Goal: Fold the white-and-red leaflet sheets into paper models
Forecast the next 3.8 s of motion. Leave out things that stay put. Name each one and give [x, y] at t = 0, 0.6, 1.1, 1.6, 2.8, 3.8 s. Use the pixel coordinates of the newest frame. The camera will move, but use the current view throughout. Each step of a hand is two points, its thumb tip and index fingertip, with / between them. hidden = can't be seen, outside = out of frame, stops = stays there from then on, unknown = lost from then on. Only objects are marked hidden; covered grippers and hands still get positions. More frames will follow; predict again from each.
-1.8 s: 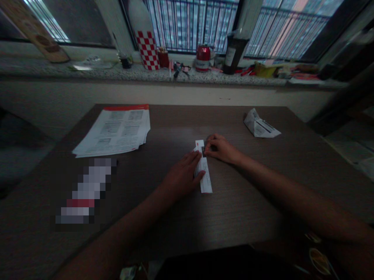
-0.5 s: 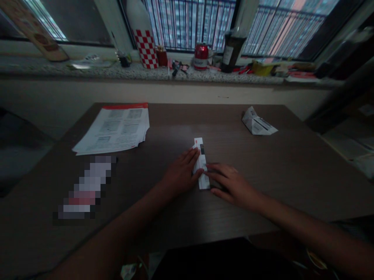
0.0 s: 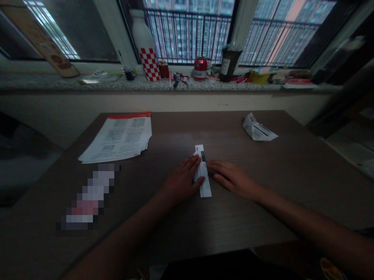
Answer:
right hand: [214, 178]/[205, 166] [206, 160]/[199, 148] [206, 161]/[198, 148] [206, 161]/[198, 149] [203, 142]/[201, 142] [202, 163]/[199, 146]

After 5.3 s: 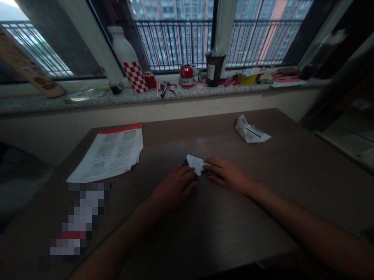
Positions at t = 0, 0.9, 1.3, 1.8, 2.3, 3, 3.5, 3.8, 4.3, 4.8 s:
folded white-and-red leaflet sheet: [196, 165] [198, 167] [199, 164] [200, 162] [197, 163] [193, 172] [196, 172] [197, 173] [198, 177] [200, 177]
left hand: [195, 184]/[199, 177] [194, 181]/[197, 175] [193, 173]/[193, 173] [191, 170]/[193, 171] [190, 173]/[195, 174] [178, 171]/[183, 168] [181, 171]/[185, 170] [181, 171]/[182, 164] [180, 179]/[192, 172] [187, 184]/[196, 172]
right hand: [210, 177]/[202, 168] [208, 175]/[204, 173] [208, 174]/[202, 167] [203, 176]/[197, 171] [204, 177]/[197, 174] [208, 173]/[201, 173] [209, 175]/[202, 170] [212, 169]/[209, 169] [214, 172]/[204, 170] [216, 175]/[205, 174]

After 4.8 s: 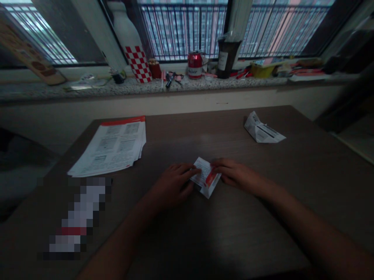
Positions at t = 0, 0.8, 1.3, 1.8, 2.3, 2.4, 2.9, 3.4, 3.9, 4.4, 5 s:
left hand: [191, 183]/[201, 172] [201, 182]/[205, 166] [201, 182]/[204, 164] [198, 189]/[204, 178] [197, 188]/[201, 182] [196, 187]/[199, 182] [196, 187]/[199, 183] [196, 186]/[199, 181] [196, 186]/[202, 183] [197, 201]/[207, 183] [198, 207]/[206, 184]
right hand: [223, 176]/[211, 174] [215, 178]/[203, 169] [216, 178]/[203, 167] [215, 175]/[205, 171] [212, 186]/[206, 182] [212, 187]/[206, 183] [204, 186]/[203, 184] [202, 186]/[203, 183] [215, 186]/[206, 181] [221, 205]/[206, 184] [223, 199]/[211, 177]

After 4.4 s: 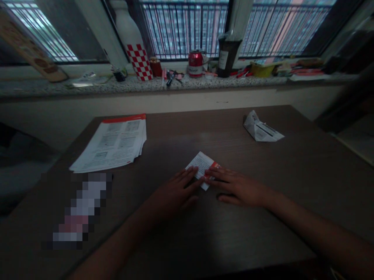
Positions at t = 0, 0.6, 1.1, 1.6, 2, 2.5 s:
left hand: [196, 197]/[205, 179] [197, 202]/[205, 180] [195, 195]/[204, 180] [192, 183]/[198, 175] [189, 180]/[195, 175] [187, 166]/[190, 163]
right hand: [220, 201]/[205, 180] [221, 196]/[210, 174] [219, 188]/[209, 173] [217, 180]/[208, 172] [217, 177]/[209, 172] [221, 166]/[215, 159]

